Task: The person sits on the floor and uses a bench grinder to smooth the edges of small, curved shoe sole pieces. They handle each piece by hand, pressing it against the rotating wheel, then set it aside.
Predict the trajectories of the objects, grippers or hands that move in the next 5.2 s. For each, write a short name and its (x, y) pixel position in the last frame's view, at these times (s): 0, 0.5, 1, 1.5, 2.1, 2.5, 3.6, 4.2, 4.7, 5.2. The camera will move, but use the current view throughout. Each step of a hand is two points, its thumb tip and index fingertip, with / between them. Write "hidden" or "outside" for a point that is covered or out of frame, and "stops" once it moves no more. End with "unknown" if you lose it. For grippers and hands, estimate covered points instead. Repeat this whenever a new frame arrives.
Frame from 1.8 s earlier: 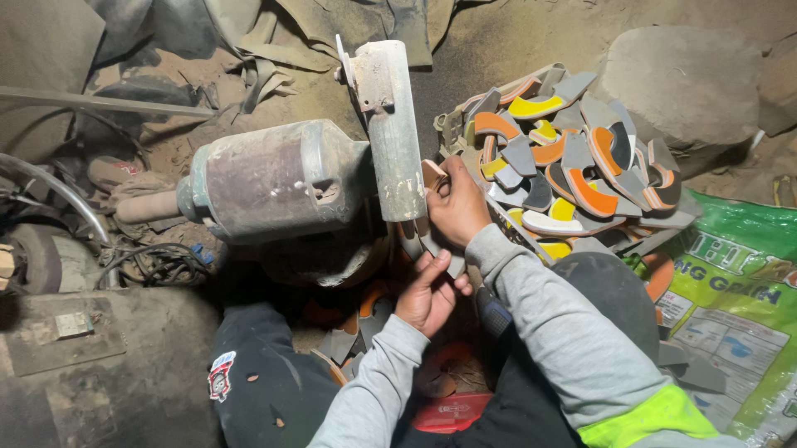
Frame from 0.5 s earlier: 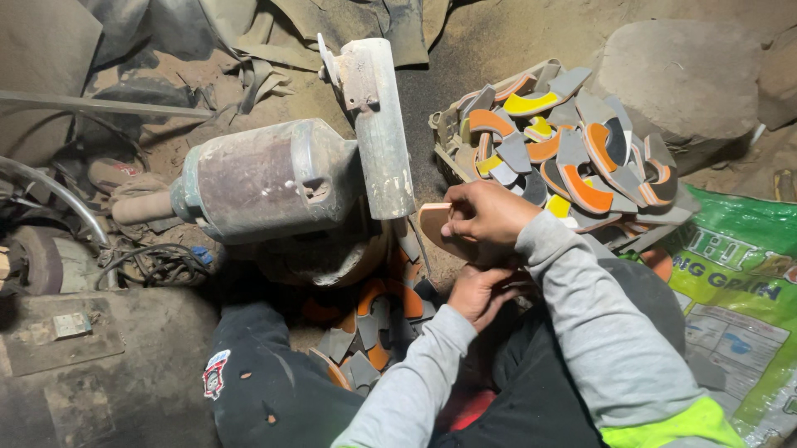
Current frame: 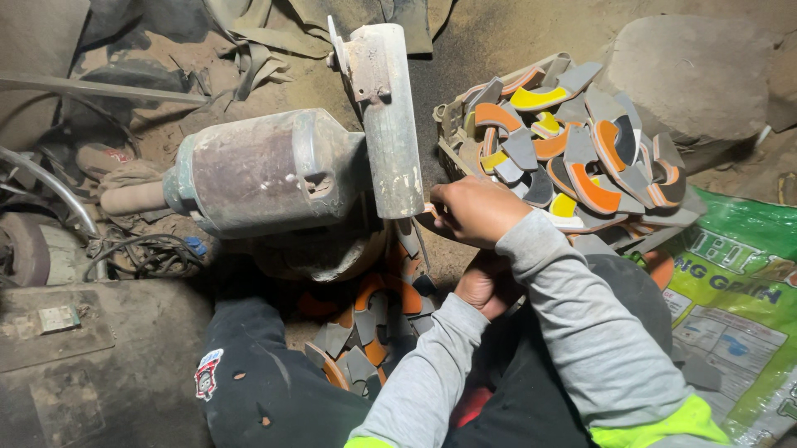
curved brown and grey sole piece with orange-striped edge: (443, 229) (436, 226) (435, 223) (431, 228) (426, 217) (427, 207) (454, 245) (430, 224) (435, 220) (426, 214)
left hand: (510, 256)/(520, 233) (498, 244)/(527, 228) (498, 252)/(512, 233) (471, 270)/(483, 252) (441, 250)/(433, 250) (437, 236)/(442, 231) (489, 284)/(487, 278) (507, 214)/(539, 206) (509, 241)/(515, 226) (447, 248)/(450, 250)
right hand: (435, 221)/(441, 206) (448, 208)/(445, 205) (430, 214)/(437, 197) (431, 200)/(442, 186) (429, 171)/(442, 166) (427, 159)/(441, 153) (468, 223)/(462, 213) (439, 219)/(433, 196) (434, 201)/(444, 185) (428, 175)/(447, 168)

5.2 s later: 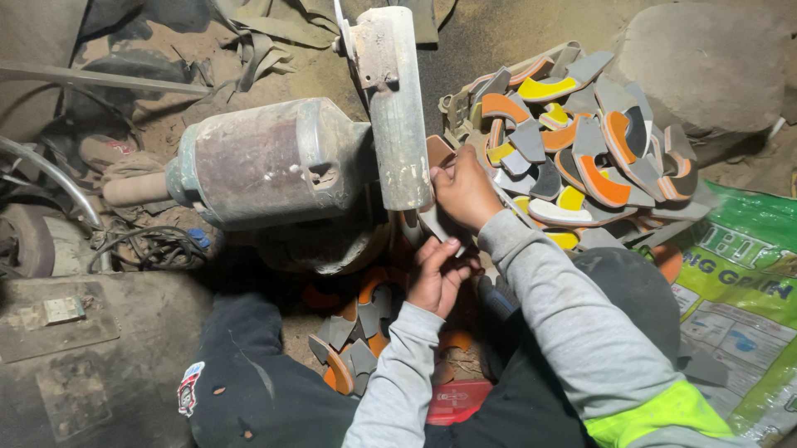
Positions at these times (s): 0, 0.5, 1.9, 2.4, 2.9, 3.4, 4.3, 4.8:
curved brown and grey sole piece with orange-striped edge: (432, 207) (433, 193) (438, 224) (434, 201) (467, 255) (448, 251) (448, 259) (477, 284)
left hand: (453, 241)/(456, 243) (444, 226)/(449, 223) (477, 250)/(486, 250) (452, 222)/(459, 224) (530, 284)/(532, 280) (443, 295)/(440, 285) (458, 315)/(467, 303) (453, 314)/(489, 307)
right hand: (434, 167)/(453, 160) (429, 145)/(450, 137) (434, 194)/(452, 191) (426, 154)/(446, 148) (455, 235)/(466, 231) (486, 248)/(488, 235) (490, 259)/(475, 230) (496, 263)/(474, 237)

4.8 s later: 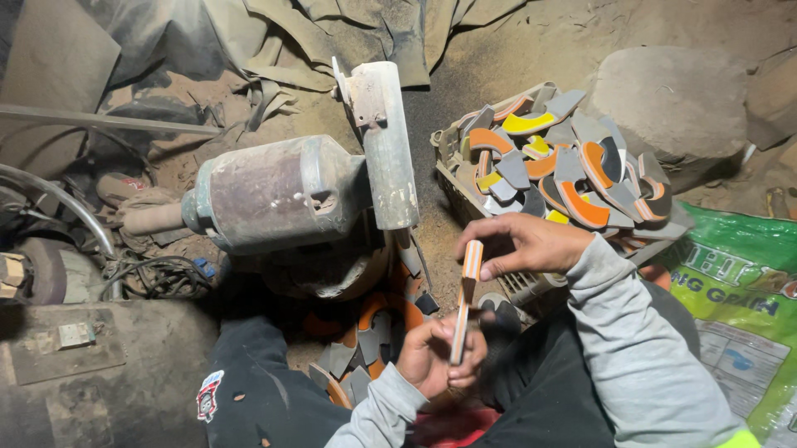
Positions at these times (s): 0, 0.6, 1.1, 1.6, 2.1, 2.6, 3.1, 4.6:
curved brown and grey sole piece with orange-striped edge: (466, 299) (426, 261) (419, 250) (416, 245) stops
left hand: (445, 328)/(479, 321) (414, 296)/(410, 282) (409, 290)/(408, 273) (410, 279)/(409, 264) (411, 278)/(408, 263) (407, 280)/(409, 265) (392, 287)/(398, 271) (408, 283)/(408, 265)
right hand: (481, 278)/(460, 255) (447, 251)/(441, 220) (436, 242)/(438, 200) (433, 228)/(437, 188) (433, 228)/(436, 189) (431, 227)/(436, 187) (421, 234)/(430, 197) (432, 228)/(437, 188)

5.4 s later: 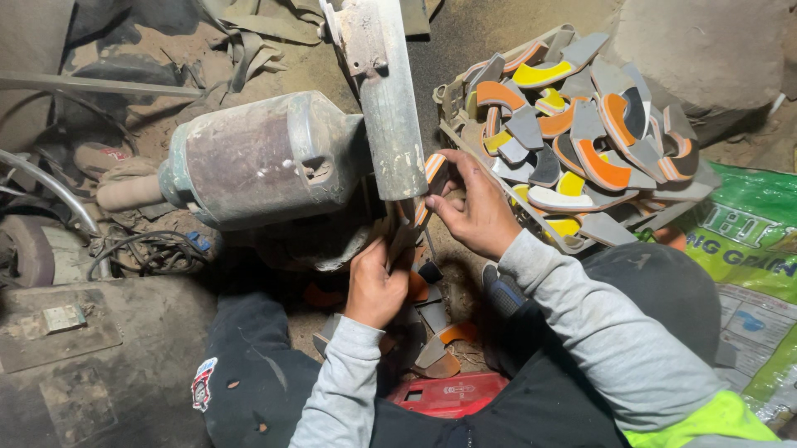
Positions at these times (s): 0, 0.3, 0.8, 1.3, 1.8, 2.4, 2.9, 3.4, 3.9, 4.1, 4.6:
curved brown and grey sole piece with orange-striped edge: (417, 214) (410, 223) (404, 242) (419, 247) (427, 222) (422, 217) (415, 222) (402, 245) (401, 251) (411, 250) (429, 240)
left hand: (405, 256)/(407, 242) (388, 265)/(389, 262) (387, 269)/(384, 267) (386, 282)/(386, 271) (413, 274)/(413, 250) (417, 258)/(418, 241) (400, 264)/(404, 251) (387, 270)/(383, 271) (384, 279)/(379, 279) (391, 283)/(389, 265) (438, 292)/(406, 260)
right hand: (430, 200)/(438, 156) (426, 209)/(435, 168) (421, 226)/(437, 189) (431, 235)/(444, 213) (446, 211)/(452, 176) (436, 197)/(444, 151) (426, 202)/(438, 159) (419, 224)/(433, 192) (421, 233)/(435, 206) (427, 239)/(435, 213) (453, 232)/(450, 194)

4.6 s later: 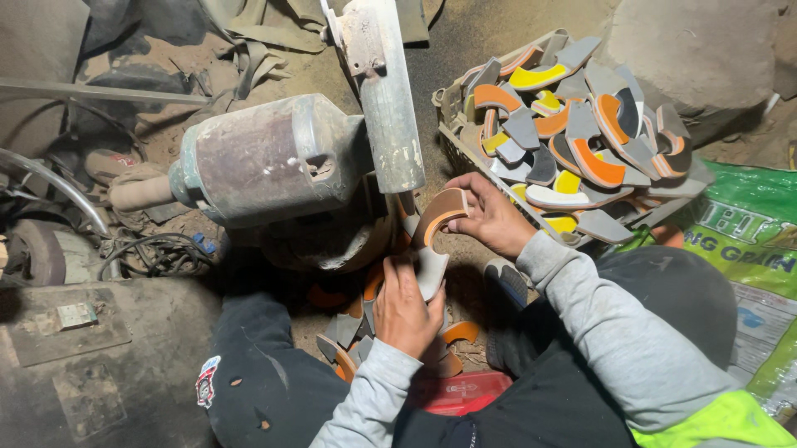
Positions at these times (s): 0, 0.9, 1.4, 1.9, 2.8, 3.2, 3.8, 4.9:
curved brown and grey sole piece with orange-striped edge: (428, 236) (424, 216) (422, 212) (414, 222) (390, 249) (423, 221) (408, 225) (400, 240)
left hand: (438, 286)/(406, 255) (393, 225)/(397, 217) (390, 223)/(396, 215) (377, 229)/(383, 224) (356, 240)/(357, 235) (386, 234)/(394, 223) (371, 228)/(376, 221) (377, 251)/(374, 239)
right hand: (452, 228)/(448, 192) (437, 164)/(455, 169) (437, 164)/(455, 172) (434, 178)/(448, 184) (434, 227)/(440, 239) (458, 174)/(464, 182) (435, 179)/(447, 184) (445, 213)/(442, 209)

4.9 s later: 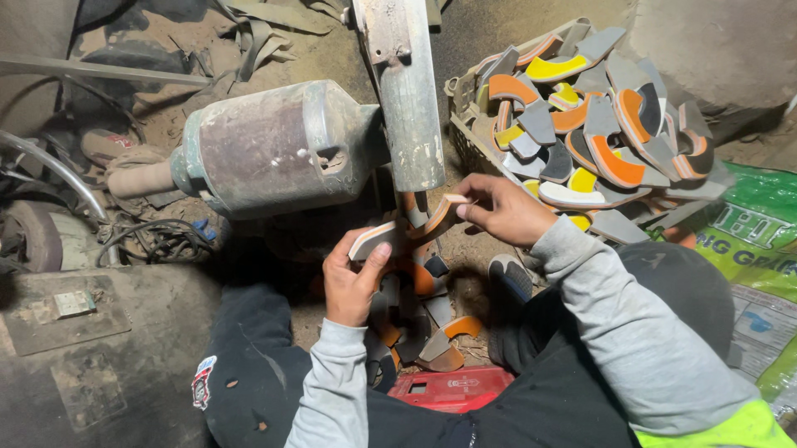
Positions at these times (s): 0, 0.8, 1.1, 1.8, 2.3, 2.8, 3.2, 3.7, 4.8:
curved brown and grey sole piece with orange-striped edge: (411, 236) (411, 228) (402, 251) (421, 212) (394, 251) (422, 234) (432, 214) (429, 212) (419, 223)
left hand: (387, 247)/(383, 235) (373, 229)/(381, 219) (368, 245)/(372, 234) (391, 225)/(398, 208) (360, 242)/(362, 234) (383, 238)/(384, 227) (400, 226)/(411, 213) (399, 223)/(411, 210) (383, 230)/(393, 220)
right hand: (459, 210)/(455, 206) (446, 184)/(451, 181) (445, 225)/(450, 223) (451, 165)/(454, 151) (440, 233)/(443, 225) (457, 188)/(458, 196) (453, 158)/(463, 169) (452, 152)/(464, 167) (446, 171)/(458, 183)

